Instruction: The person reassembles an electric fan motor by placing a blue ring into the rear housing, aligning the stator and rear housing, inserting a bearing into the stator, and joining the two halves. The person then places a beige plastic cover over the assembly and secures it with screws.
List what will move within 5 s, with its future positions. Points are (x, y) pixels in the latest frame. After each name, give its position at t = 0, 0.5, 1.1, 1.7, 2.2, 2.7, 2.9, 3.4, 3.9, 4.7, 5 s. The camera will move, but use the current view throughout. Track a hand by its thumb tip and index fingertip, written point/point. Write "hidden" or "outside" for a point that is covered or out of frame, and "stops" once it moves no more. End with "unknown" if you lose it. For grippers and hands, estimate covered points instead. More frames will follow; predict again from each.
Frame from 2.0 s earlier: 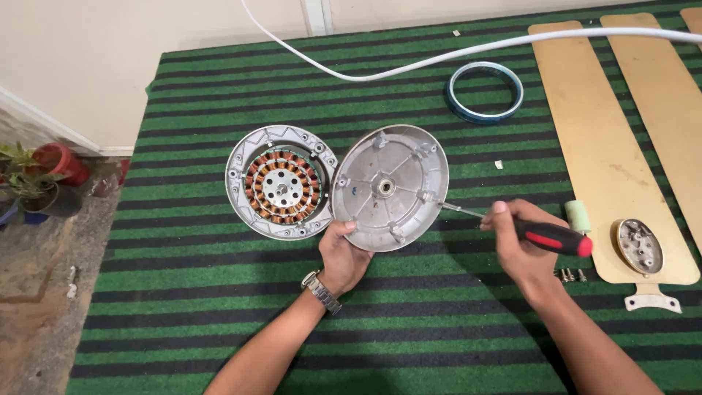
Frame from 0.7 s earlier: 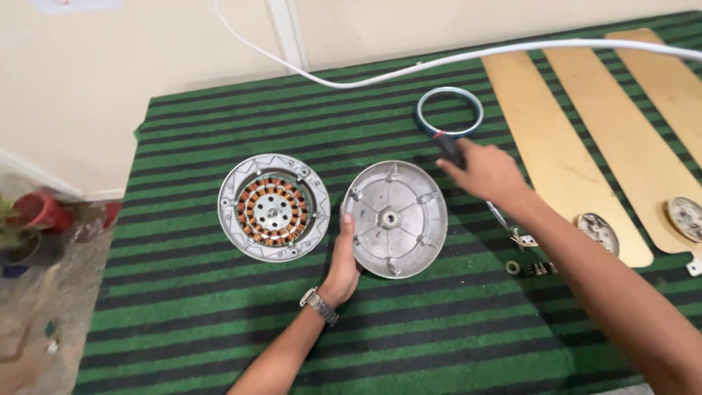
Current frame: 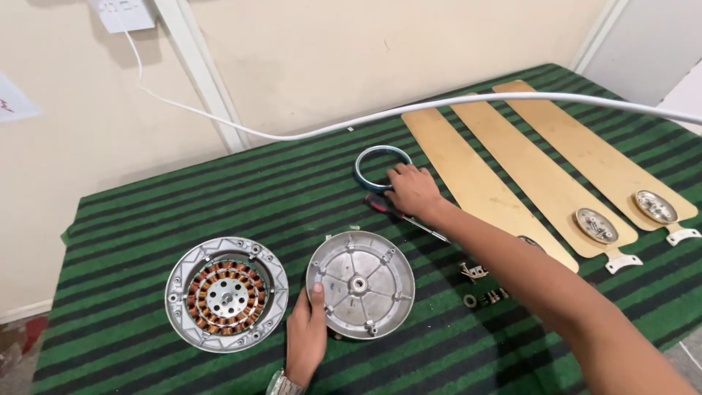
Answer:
blue and silver metal ring: (383, 169) (380, 169) (347, 236) (340, 273) (346, 279) (352, 286) (352, 286) (353, 288) (355, 290) (358, 290) (363, 291)
left hand: (317, 286)/(323, 286) (317, 287)/(313, 276) (306, 297)/(275, 265) (304, 289)/(309, 271) (350, 332)/(304, 264) (355, 340)/(310, 282) (352, 339)/(311, 280) (352, 342)/(314, 284) (355, 344)/(315, 284) (358, 342)/(317, 288) (341, 312)/(297, 286)
right hand: (387, 194)/(390, 177) (391, 185)/(390, 174) (394, 255)/(383, 244) (383, 270)/(370, 233) (390, 312)/(372, 238) (394, 321)/(373, 246) (394, 322)/(372, 246) (396, 323)/(374, 249) (398, 323)/(375, 253) (400, 323)/(374, 253) (403, 314)/(372, 238)

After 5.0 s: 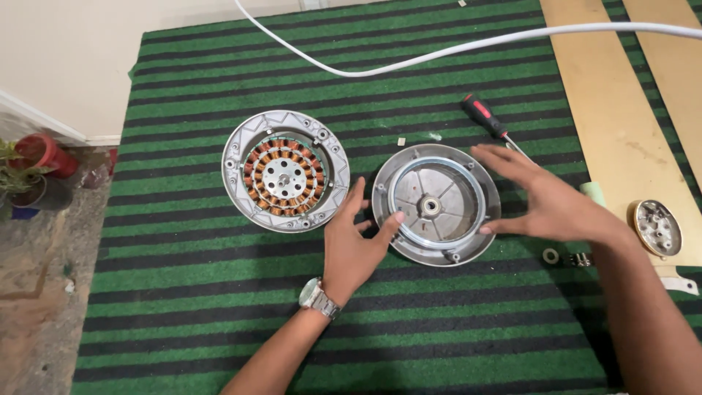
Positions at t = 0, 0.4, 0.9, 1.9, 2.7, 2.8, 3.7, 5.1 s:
round metal motor cover with brown exterior: (435, 205) (435, 203) (447, 200) (440, 207) (449, 199) (448, 198) (426, 195) (423, 203)
blue and silver metal ring: (437, 203) (436, 200) (451, 200) (445, 209) (446, 215) (444, 215) (426, 197) (423, 199)
left hand: (406, 219)/(362, 179) (389, 210)/(377, 181) (422, 241)/(392, 179) (416, 224)/(391, 165) (398, 221)/(388, 178) (399, 221)/(388, 177) (390, 218)/(373, 162) (391, 218)/(376, 183)
right hand: (477, 240)/(465, 147) (423, 252)/(429, 155) (455, 248)/(442, 146) (467, 163)/(478, 126) (488, 206)/(494, 166) (490, 209)/(494, 169) (457, 206)/(462, 162) (461, 213)/(453, 183)

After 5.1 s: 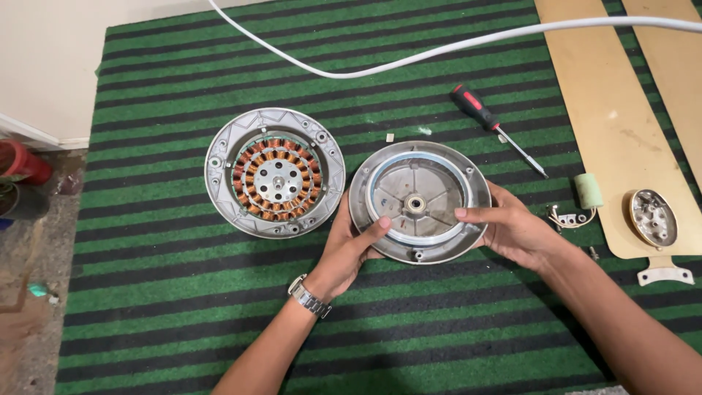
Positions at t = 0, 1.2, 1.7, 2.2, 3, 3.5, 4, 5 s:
round metal motor cover with brown exterior: (418, 203) (420, 201) (437, 209) (459, 231) (454, 227) (438, 212) (423, 235) (425, 226)
blue and silver metal ring: (418, 199) (424, 201) (445, 217) (461, 251) (454, 245) (437, 222) (424, 256) (424, 247)
left hand: (386, 220)/(369, 183) (406, 238)/(358, 169) (416, 265)/(394, 187) (415, 286)/(414, 214) (405, 268)/(410, 206) (390, 239)/(380, 186) (405, 253)/(394, 212) (412, 251)/(395, 204)
right hand: (457, 213)/(447, 181) (467, 197)/(456, 168) (493, 194)/(475, 152) (484, 250)/(510, 193) (481, 243)/(509, 195) (482, 218)/(476, 169) (447, 266)/(441, 206) (449, 259)/(443, 199)

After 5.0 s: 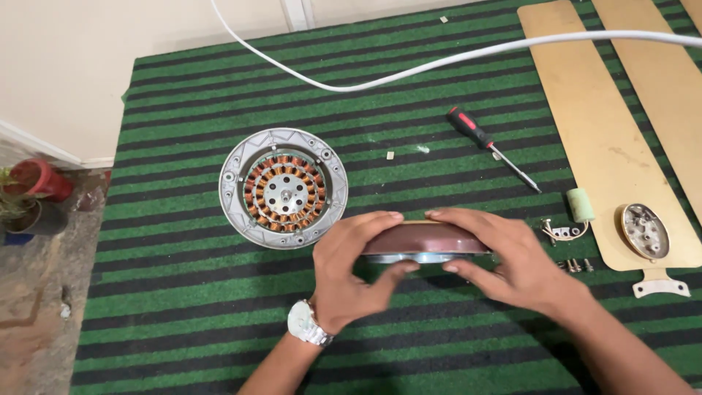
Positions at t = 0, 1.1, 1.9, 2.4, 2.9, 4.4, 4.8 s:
round metal motor cover with brown exterior: (423, 239) (424, 234) (408, 234) (406, 229) (411, 247) (415, 244) (426, 256)
blue and silver metal ring: (423, 259) (424, 252) (408, 252) (405, 246) (411, 267) (416, 244) (426, 266)
left hand: (412, 264)/(394, 219) (391, 260)/(368, 213) (389, 251)/(367, 212) (380, 249)/(350, 205) (407, 267)/(388, 227) (374, 216)/(369, 208) (397, 247)/(385, 209)
right hand: (448, 270)/(440, 213) (451, 260)/(445, 205) (435, 257)/(429, 205) (442, 250)/(438, 201) (430, 270)/(427, 219) (450, 212)/(438, 212) (460, 258)/(459, 212)

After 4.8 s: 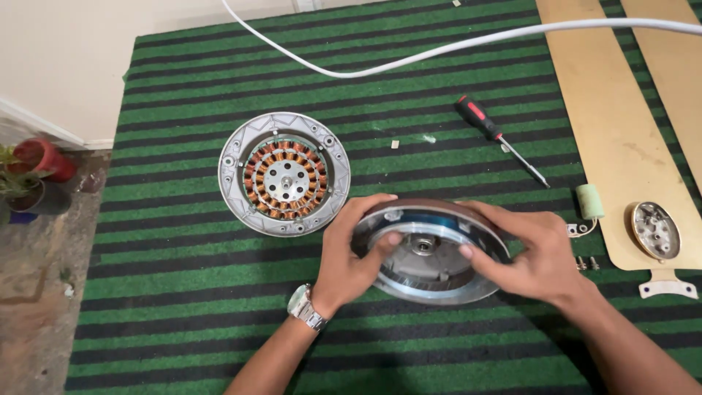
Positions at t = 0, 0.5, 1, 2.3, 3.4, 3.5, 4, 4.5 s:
round metal motor cover with brown exterior: (430, 247) (438, 247) (434, 244) (421, 240) (420, 240) (418, 239) (417, 241) (418, 255)
blue and silver metal ring: (430, 257) (436, 267) (434, 263) (421, 239) (420, 240) (419, 240) (418, 242) (419, 255)
left hand: (401, 236)/(391, 198) (410, 265)/(396, 217) (402, 259)/(393, 213) (385, 205)/(381, 187) (381, 208)/(375, 189) (380, 209)/(373, 188) (379, 209)/(375, 189) (366, 217)/(349, 248)
right hand: (465, 251)/(467, 204) (469, 263)/(477, 221) (465, 264)/(471, 215) (439, 192)/(433, 195) (445, 193)/(443, 179) (453, 197)/(450, 179) (412, 254)/(426, 244) (413, 260)/(427, 256)

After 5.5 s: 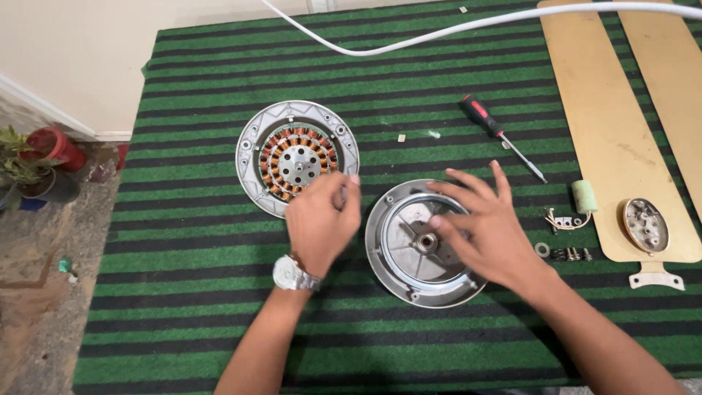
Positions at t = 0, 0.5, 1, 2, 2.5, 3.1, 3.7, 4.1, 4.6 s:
screwdriver with black and red handle: (501, 136) (501, 136) (501, 136) (413, 183) (384, 197) (368, 220) (376, 219) (378, 206) (440, 186)
motor housing with copper-wound stator: (297, 160) (300, 163) (302, 162) (321, 156) stops
left hand: (354, 177)/(344, 192) (236, 155)/(230, 145) (234, 160)/(259, 155) (257, 158)/(272, 154) (258, 159)/(273, 154) (259, 161)/(276, 156) (264, 161)/(278, 157) (264, 164)/(280, 161) (258, 159)/(277, 160)
right hand: (434, 225)/(432, 228) (400, 198)/(395, 181) (429, 133)/(445, 102) (398, 192)/(395, 183) (371, 201)/(367, 196) (354, 221)/(352, 218) (362, 213)/(362, 212) (363, 204)/(364, 208) (428, 183)/(418, 194)

